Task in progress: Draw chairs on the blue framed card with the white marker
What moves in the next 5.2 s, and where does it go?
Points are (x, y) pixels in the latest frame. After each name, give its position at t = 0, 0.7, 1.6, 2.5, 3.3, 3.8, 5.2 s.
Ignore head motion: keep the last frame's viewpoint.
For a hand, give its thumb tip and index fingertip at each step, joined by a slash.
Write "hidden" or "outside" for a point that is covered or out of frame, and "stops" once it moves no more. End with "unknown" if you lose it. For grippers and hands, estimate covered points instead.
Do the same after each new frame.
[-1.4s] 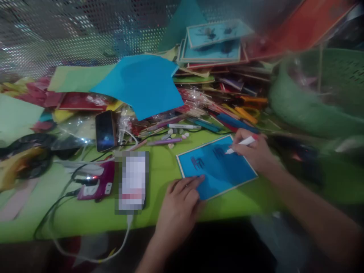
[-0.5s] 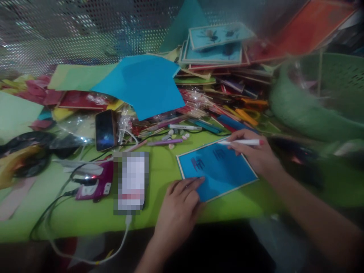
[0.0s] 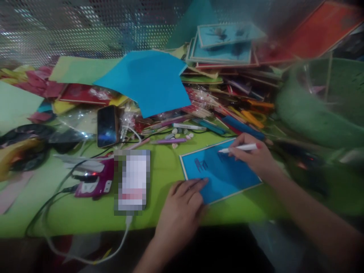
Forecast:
white marker with red end: (241, 149) (241, 148) (244, 151) (242, 150) (249, 146) stops
right hand: (227, 148)/(233, 149) (229, 147)/(233, 149) (231, 150)/(236, 152) (230, 150)/(236, 152) (236, 145)/(242, 147) (236, 146)/(241, 149) (236, 147)/(240, 150)

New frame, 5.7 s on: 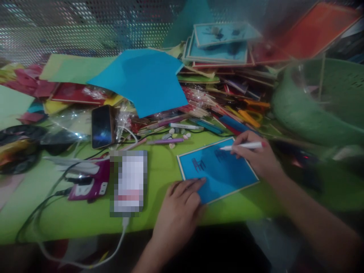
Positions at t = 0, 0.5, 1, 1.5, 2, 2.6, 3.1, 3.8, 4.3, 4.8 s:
white marker with red end: (243, 146) (240, 149) (237, 150) (240, 148) (238, 149) stops
right hand: (231, 146)/(235, 146) (228, 150)/(232, 149) (227, 151)/(232, 152) (228, 148)/(233, 149) stops

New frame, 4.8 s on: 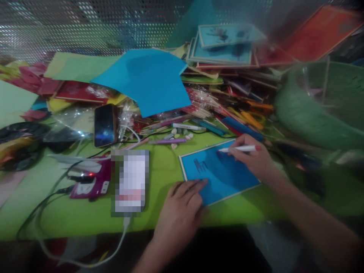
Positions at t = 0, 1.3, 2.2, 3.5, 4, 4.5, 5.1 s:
white marker with red end: (239, 149) (271, 140) (281, 146) (276, 141) (254, 138) (261, 142) (229, 173)
left hand: (205, 201)/(204, 206) (208, 196)/(207, 198) (177, 157)/(174, 148) (201, 200)/(204, 188) (200, 200)/(203, 188) (203, 202)/(205, 191) (205, 210)/(205, 196)
right hand: (227, 149)/(233, 150) (260, 137)/(263, 137) (274, 140)/(272, 142) (276, 135)/(263, 135) (244, 142)/(240, 135) (251, 140)/(243, 134) (217, 171)/(223, 171)

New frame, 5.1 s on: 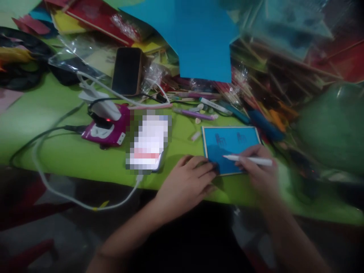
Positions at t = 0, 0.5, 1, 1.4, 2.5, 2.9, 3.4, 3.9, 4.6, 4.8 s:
white marker with red end: (249, 160) (246, 160) (248, 164) (250, 167) (249, 163) (251, 163) (254, 163) (255, 165) (255, 165) (258, 163)
right hand: (237, 155)/(242, 157) (235, 155)/(240, 158) (237, 158)/(242, 162) (237, 162)/(242, 166) (238, 158)/(242, 162) (239, 157)/(244, 162) (242, 156)/(247, 162) (241, 158)/(247, 163) (242, 160)/(247, 164) (247, 157)/(250, 161)

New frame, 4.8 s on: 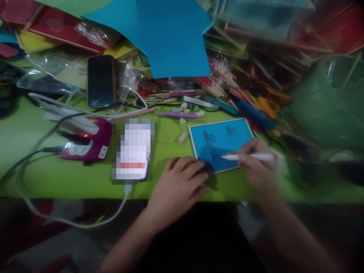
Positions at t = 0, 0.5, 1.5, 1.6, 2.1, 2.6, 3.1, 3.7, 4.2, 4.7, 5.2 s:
white marker with red end: (249, 157) (240, 154) (242, 157) (242, 158) (243, 159) (243, 155) (241, 154) (246, 152) (247, 153) (249, 155) (255, 153)
right hand: (237, 152)/(241, 155) (228, 150)/(232, 152) (229, 152)/(234, 157) (229, 154)/(234, 158) (230, 155)/(235, 160) (231, 149)/(235, 155) (228, 150)/(233, 155) (235, 147)/(240, 152) (236, 148)/(240, 154) (236, 151)/(241, 157) (241, 148)/(245, 151)

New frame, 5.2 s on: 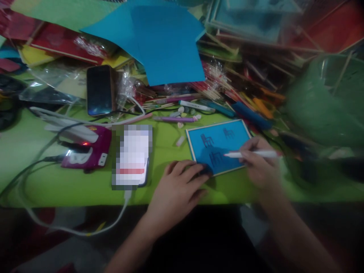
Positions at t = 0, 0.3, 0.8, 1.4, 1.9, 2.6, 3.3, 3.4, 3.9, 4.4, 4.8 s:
white marker with red end: (253, 154) (248, 151) (237, 155) (237, 154) (239, 158) (238, 156) (245, 154) (245, 153) (244, 155) (246, 154) (237, 154)
right hand: (239, 149)/(243, 152) (235, 148)/(238, 147) (224, 153)/(230, 154) (224, 152)/(228, 154) (226, 155)/(231, 158) (226, 154)/(231, 157) (234, 150)/(239, 154) (233, 150)/(238, 154) (231, 152)/(236, 156) (232, 150)/(238, 154) (226, 153)/(230, 154)

